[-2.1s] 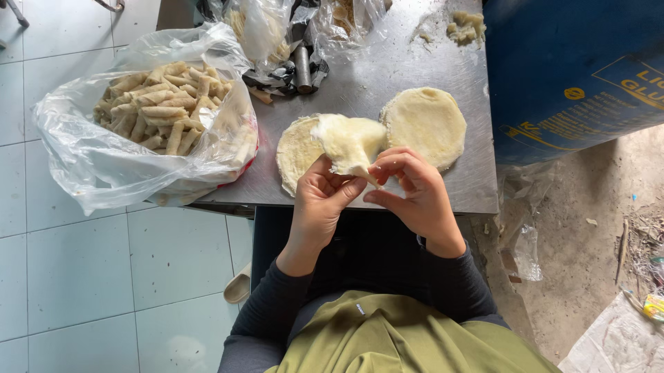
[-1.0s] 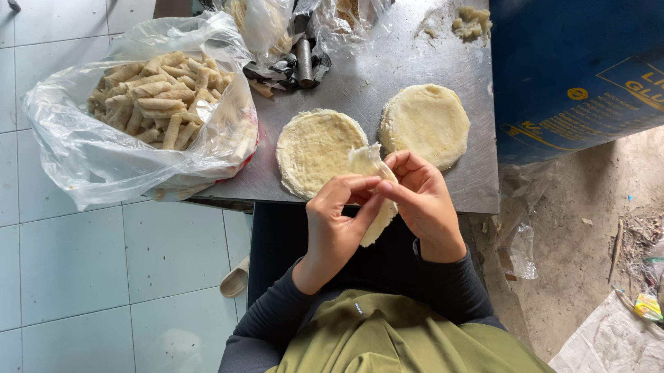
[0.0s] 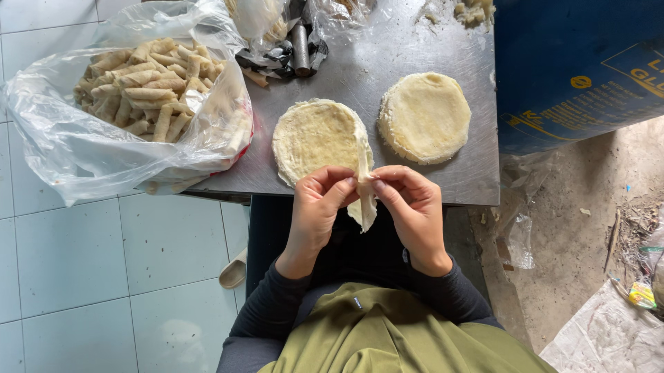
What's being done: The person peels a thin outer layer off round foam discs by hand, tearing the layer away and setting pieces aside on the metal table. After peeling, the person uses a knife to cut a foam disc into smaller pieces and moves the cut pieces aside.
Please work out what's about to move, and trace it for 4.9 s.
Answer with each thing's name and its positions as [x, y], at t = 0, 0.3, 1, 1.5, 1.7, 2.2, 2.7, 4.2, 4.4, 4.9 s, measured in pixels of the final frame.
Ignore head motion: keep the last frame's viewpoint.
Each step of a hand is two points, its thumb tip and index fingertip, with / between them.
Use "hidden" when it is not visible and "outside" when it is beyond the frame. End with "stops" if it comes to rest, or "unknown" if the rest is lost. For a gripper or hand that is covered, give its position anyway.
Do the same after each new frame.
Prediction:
thin pale round wrapper: [363, 184] [362, 193] [369, 197] [366, 188] [366, 192] [382, 193] [383, 193] [504, 108] [513, 117] [461, 60]
left hand: [349, 179]/[356, 175] [334, 187]/[345, 179] [354, 183]/[355, 168] [342, 169]/[348, 168] [343, 171]/[354, 169] [370, 195]/[374, 172] [364, 190]/[366, 166] [454, 92]/[460, 53] [472, 115]/[504, 61] [436, 78]/[431, 79]
right hand: [379, 185]/[374, 177] [383, 178]/[370, 172] [393, 179]/[382, 174] [394, 173]/[387, 162] [390, 175]/[374, 159] [380, 187]/[386, 174] [410, 163]/[399, 161] [501, 85]/[505, 78] [488, 102]/[492, 89] [497, 93]/[489, 94]

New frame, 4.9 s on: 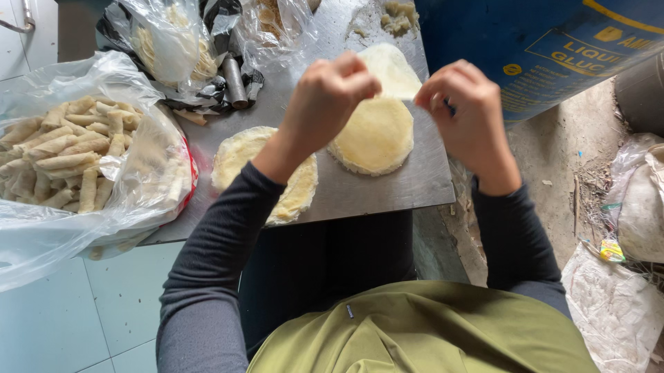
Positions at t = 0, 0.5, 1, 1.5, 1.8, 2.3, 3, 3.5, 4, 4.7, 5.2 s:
thin pale round wrapper: [389, 75] [371, 125] [372, 127] [366, 129] [366, 129] [366, 129] [366, 129] [366, 129] hidden hidden hidden
thin pale round wrapper: [261, 173] [261, 173] [261, 173] [261, 173] [261, 173] [262, 174] [325, 167] [387, 89] [372, 126] stops
left hand: [375, 91]/[370, 93] [353, 152]/[356, 155] [350, 160]/[355, 161] [294, 203]/[285, 179] [284, 189]/[279, 184] [274, 186]/[266, 180] [318, 164]/[316, 147] [371, 86]/[369, 86] [344, 147]/[351, 149] [283, 221]/[278, 207] [291, 226]/[287, 213]
right hand: [434, 97]/[425, 100] [406, 161]/[396, 157] [415, 159]/[413, 155] [381, 168]/[377, 152] [300, 195]/[290, 181] [289, 197]/[284, 188] [352, 156]/[349, 142] [420, 98]/[421, 96] [405, 156]/[391, 154] [308, 217]/[301, 205] [293, 204]/[292, 198]

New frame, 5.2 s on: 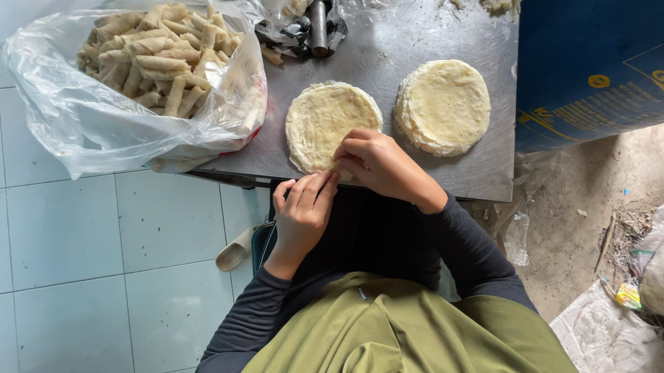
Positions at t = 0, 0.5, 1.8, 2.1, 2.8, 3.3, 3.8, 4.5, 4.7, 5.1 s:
stack of pale round wrappers: [333, 130] [333, 130] [333, 130] [333, 130] [339, 127] [343, 134] [344, 141] [346, 148] [346, 151] [339, 130]
thin pale round wrapper: hidden hidden hidden hidden [340, 124] [345, 134] [347, 141] [345, 147] [346, 150] [352, 128]
left hand: [333, 187]/[333, 173] [331, 199]/[336, 176] [323, 189]/[319, 171] [297, 157]/[277, 135] [324, 133]/[311, 112] [328, 150]/[320, 123] [337, 152]/[333, 135] [325, 140]/[335, 130] [310, 140]/[331, 140] [332, 168]/[323, 129]
right hand: [341, 166]/[342, 160] [335, 172]/[330, 160] [322, 142]/[315, 134] [303, 161]/[298, 141] [333, 110]/[330, 103] [333, 141]/[322, 128] [332, 144]/[321, 131] [324, 150]/[322, 124] [325, 151]/[324, 128] [347, 112]/[340, 103]

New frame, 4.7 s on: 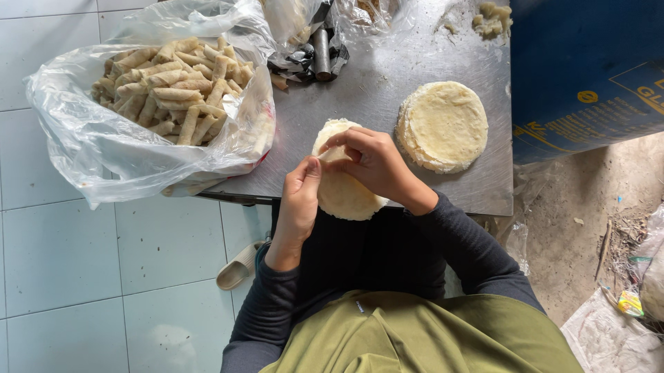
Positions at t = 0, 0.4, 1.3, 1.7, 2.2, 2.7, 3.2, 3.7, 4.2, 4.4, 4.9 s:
stack of pale round wrappers: [351, 170] [344, 151] [341, 166] [333, 159] [321, 143] [311, 145] stops
thin pale round wrapper: [349, 168] [355, 148] [347, 159] [358, 138] [435, 106] [470, 174] [474, 103] [439, 120] [438, 122] [446, 122] [446, 122]
left hand: [314, 159]/[334, 158] [337, 187]/[327, 148] [322, 165]/[332, 149] [296, 172]/[319, 151] [285, 147]/[291, 126] [432, 170]/[435, 129] [465, 62]/[468, 58] [405, 138]/[408, 139] [406, 146]/[414, 140] [370, 149]/[380, 131] [290, 184]/[273, 176]
right hand: [329, 170]/[327, 147] [350, 132]/[343, 124] [326, 171]/[331, 145] [365, 119]/[362, 114] [477, 78]/[467, 72] [510, 138]/[502, 132] [530, 83]/[528, 73] [461, 148]/[458, 146] [466, 152]/[458, 151] [470, 154]/[461, 145] [311, 199]/[308, 177]

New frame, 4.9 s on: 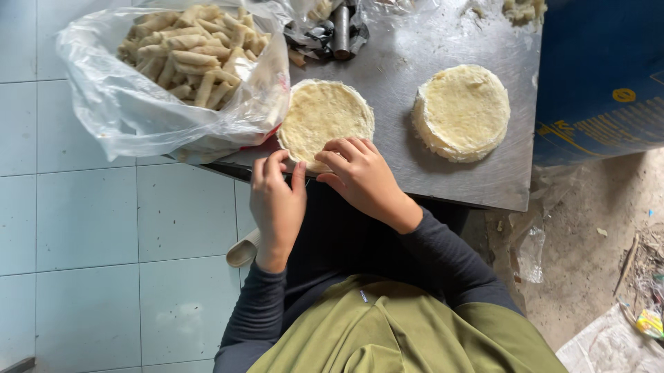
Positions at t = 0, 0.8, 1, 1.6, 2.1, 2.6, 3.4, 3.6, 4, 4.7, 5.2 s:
stack of pale round wrappers: [325, 125] [342, 120] [343, 122] [362, 135] [373, 151] [367, 154] [386, 174] [378, 181] [371, 167] [349, 143] [328, 125]
thin pale round wrapper: [325, 123] [345, 119] [345, 121] [364, 133] [383, 153] [366, 152] [389, 146] [382, 158] [376, 145] [437, 119] [518, 165]
left hand: [302, 163]/[286, 154] [336, 139]/[323, 126] [329, 138]/[320, 131] [377, 169]/[374, 163] [371, 196]/[373, 182] [345, 176]/[353, 163] [352, 178]/[363, 149] [362, 170]/[368, 147] [356, 145]/[367, 131] [306, 125]/[323, 125] [374, 141]/[339, 87]
right hand: [321, 180]/[320, 157] [351, 167]/[351, 156] [349, 171]/[346, 161] [385, 157]/[389, 155] [397, 139]/[389, 138] [348, 174]/[354, 143] [408, 113]/[397, 116] [370, 172]/[379, 133] [372, 154]/[369, 135] [483, 92]/[474, 99] [525, 139]/[513, 139]

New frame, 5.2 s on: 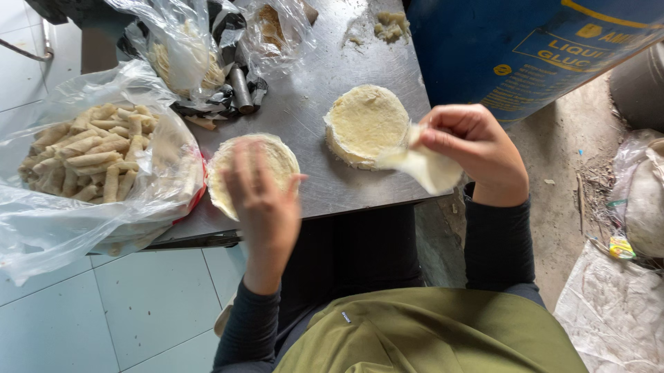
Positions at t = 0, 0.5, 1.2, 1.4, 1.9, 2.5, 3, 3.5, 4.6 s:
stack of pale round wrappers: [254, 177] [254, 177] [254, 177] [254, 177] [254, 177] [254, 177] [256, 176] [286, 181] [295, 183]
thin pale round wrapper: [423, 162] [399, 83] [395, 64] [373, 109] [368, 124] stops
left hand: [305, 176]/[252, 141] [372, 77]/[373, 72] [372, 67]/[372, 63] [359, 120]/[359, 123] [347, 149]/[356, 152] [275, 196]/[262, 181] [275, 227]/[258, 219] [301, 205]/[283, 191] [295, 200]/[285, 184]
right hand: [423, 137]/[416, 140] [417, 83]/[427, 77] [420, 62]/[423, 64] [395, 121]/[394, 123] [398, 152]/[388, 152] [348, 188]/[343, 182] [289, 201]/[288, 197] [313, 206]/[308, 206] [297, 216]/[297, 188]

